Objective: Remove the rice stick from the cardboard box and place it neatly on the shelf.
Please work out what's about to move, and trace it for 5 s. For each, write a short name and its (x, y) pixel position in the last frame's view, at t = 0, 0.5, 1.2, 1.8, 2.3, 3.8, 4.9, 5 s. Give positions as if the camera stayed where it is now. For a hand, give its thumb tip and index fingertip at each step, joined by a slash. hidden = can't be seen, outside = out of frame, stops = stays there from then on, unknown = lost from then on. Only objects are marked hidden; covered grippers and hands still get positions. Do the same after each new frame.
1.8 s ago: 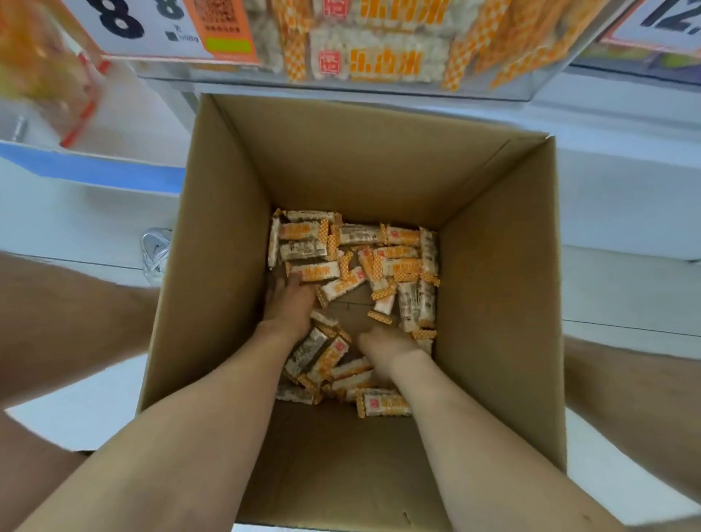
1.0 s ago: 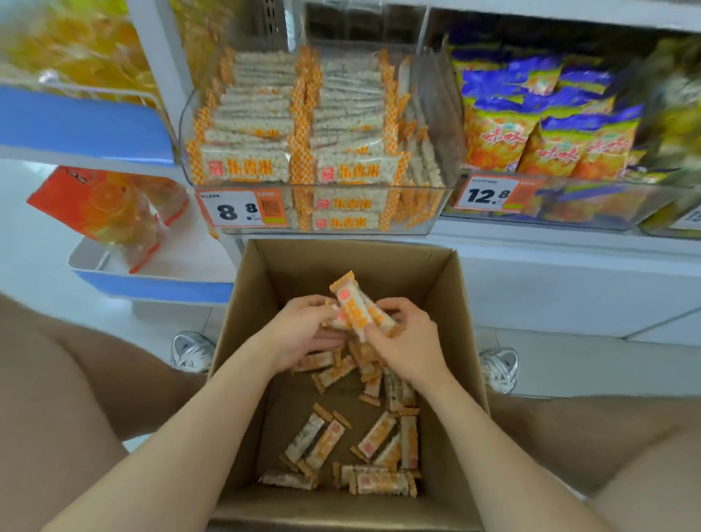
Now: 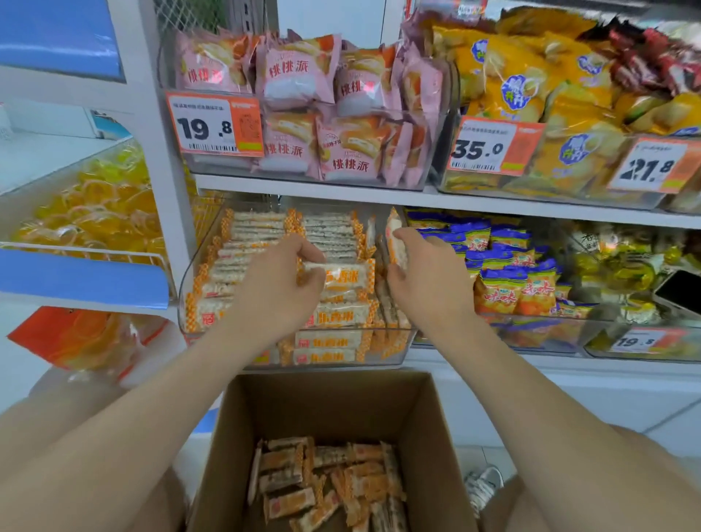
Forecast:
bunch of rice stick packets: (395, 241) (381, 230) (386, 232) (386, 234) (384, 228) (385, 235) stops
left hand: (320, 267)/(321, 259) (320, 267)/(323, 261) (310, 254)/(324, 243) (310, 261)/(325, 247) (310, 264)/(326, 251) (329, 316)/(338, 281) outside outside
right hand: (395, 263)/(398, 234) (381, 247)/(393, 236) (392, 274)/(398, 249) (386, 256)/(403, 239) (395, 269)/(385, 255) (374, 312)/(363, 279) outside outside

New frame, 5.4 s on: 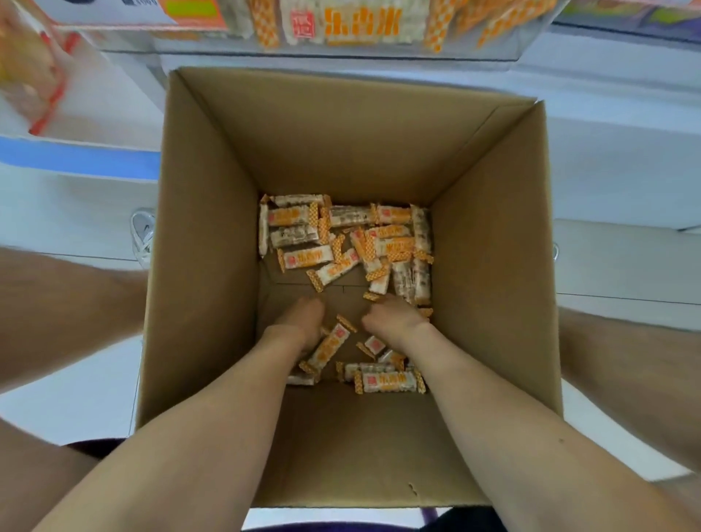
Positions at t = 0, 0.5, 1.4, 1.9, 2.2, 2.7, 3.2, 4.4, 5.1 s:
orange-and-white rice stick packet: (311, 346) (345, 276) (408, 220) (489, 194) hidden hidden hidden hidden hidden
orange-and-white rice stick packet: (375, 344) (369, 272) (481, 199) (498, 173) hidden hidden hidden hidden hidden
left hand: (314, 330)/(320, 321) (340, 248)/(329, 243) (391, 155)/(369, 175) (491, 167)/(468, 154) unknown
right hand: (388, 327)/(383, 333) (360, 264)/(368, 252) (472, 170)/(472, 149) (481, 161)/(485, 131) outside unknown

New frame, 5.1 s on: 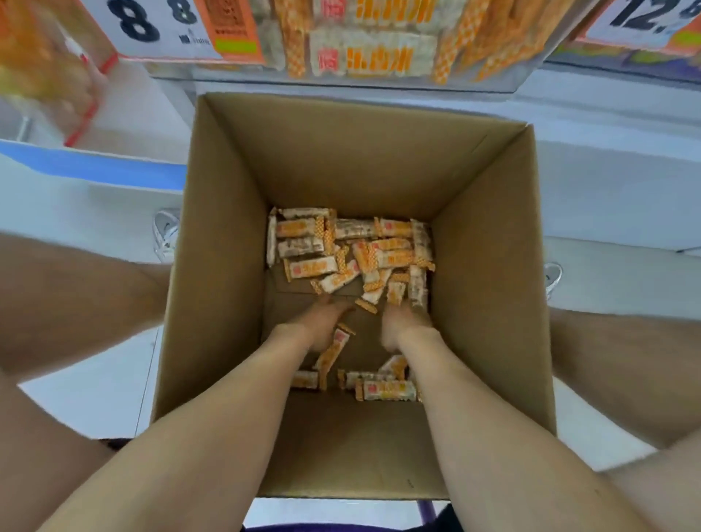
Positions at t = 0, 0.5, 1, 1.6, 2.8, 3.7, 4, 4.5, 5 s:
orange-and-white rice stick packet: (333, 351) (334, 329) (343, 263) (351, 136) outside outside outside stops
orange-and-white rice stick packet: (395, 293) (379, 299) (357, 267) (365, 151) outside outside outside stops
left hand: (325, 332)/(349, 307) (329, 308)/(333, 297) (334, 257)/(352, 246) (337, 123)/(338, 56) outside outside outside (296, 256)/(302, 246) (324, 276)/(297, 239)
right hand: (390, 334)/(388, 324) (380, 301)/(389, 291) (369, 264)/(374, 244) (404, 157)/(388, 104) outside outside outside (378, 273)/(380, 280) (354, 290)/(348, 274)

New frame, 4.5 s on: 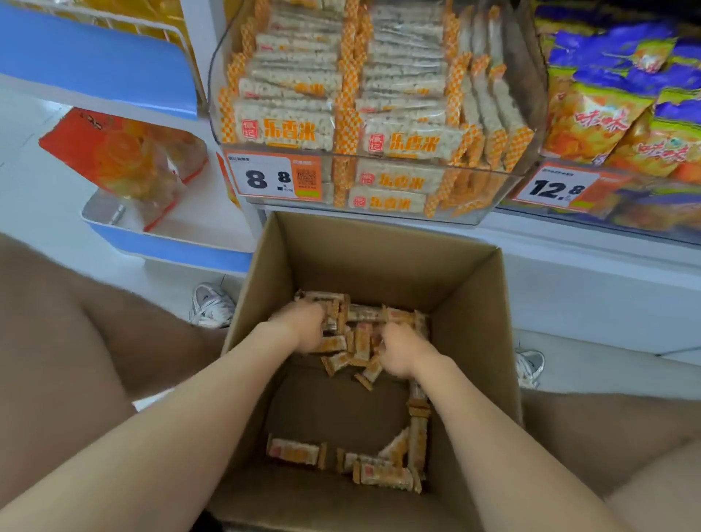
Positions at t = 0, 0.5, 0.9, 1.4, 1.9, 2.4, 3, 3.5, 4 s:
bunch of rice stick packets: hidden (362, 336) (365, 341) (377, 350) (370, 319) (351, 256) outside outside (292, 3)
left hand: (316, 329)/(321, 322) (334, 352)/(313, 318) (340, 358)/(336, 337) (356, 375)/(351, 370) (347, 333)/(362, 310) (367, 259)/(362, 239) (258, 59)/(228, 24) (267, 73)/(268, 73) (271, 78)/(272, 79)
right hand: (382, 349)/(384, 355) (359, 367)/(355, 353) (372, 367)/(369, 336) (377, 361)/(384, 343) (390, 318)/(380, 310) (358, 255)/(359, 247) (355, 42)/outside (327, 25)/outside (325, 33)/outside

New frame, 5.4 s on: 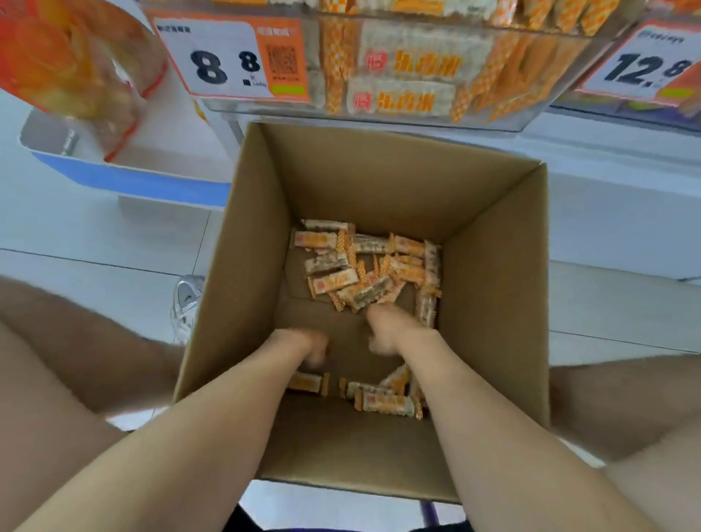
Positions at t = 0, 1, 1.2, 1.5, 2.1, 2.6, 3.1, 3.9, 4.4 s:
orange-and-white rice stick packet: (306, 383) (333, 333) (334, 316) (328, 257) outside outside outside outside outside
orange-and-white rice stick packet: (388, 404) (372, 349) (367, 324) (353, 270) outside outside outside outside outside
left hand: (324, 360)/(320, 352) (338, 319)/(341, 329) (355, 293)/(351, 309) (346, 276)/(345, 261) outside outside outside (328, 278)/(327, 274) (333, 302)/(337, 274)
right hand: (373, 342)/(371, 326) (363, 339)/(360, 333) (362, 319)/(357, 312) (349, 262)/(356, 249) outside outside outside (397, 300)/(399, 304) (392, 317)/(373, 283)

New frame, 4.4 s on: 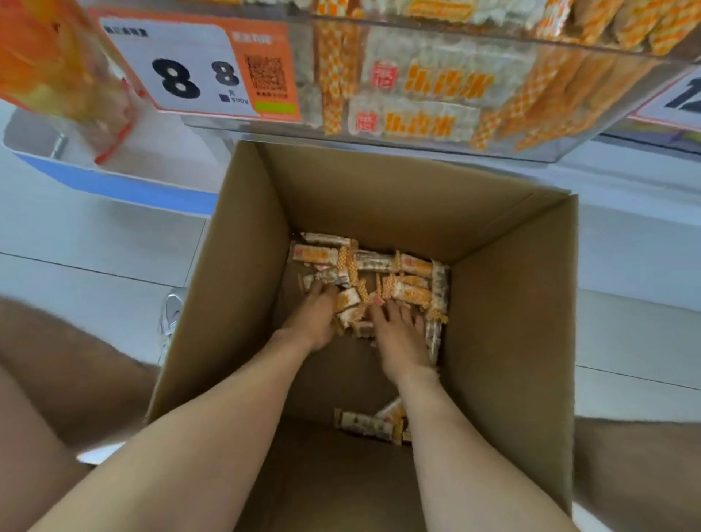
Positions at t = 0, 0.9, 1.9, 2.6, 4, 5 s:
bunch of rice stick packets: (350, 307) (374, 288) outside outside hidden outside
bunch of rice stick packets: hidden (373, 333) (373, 333) (373, 333) (379, 316) (363, 292)
left hand: (331, 324)/(338, 292) (352, 313)/(353, 274) unknown
right hand: (394, 344)/(375, 304) (373, 291)/(405, 223) unknown

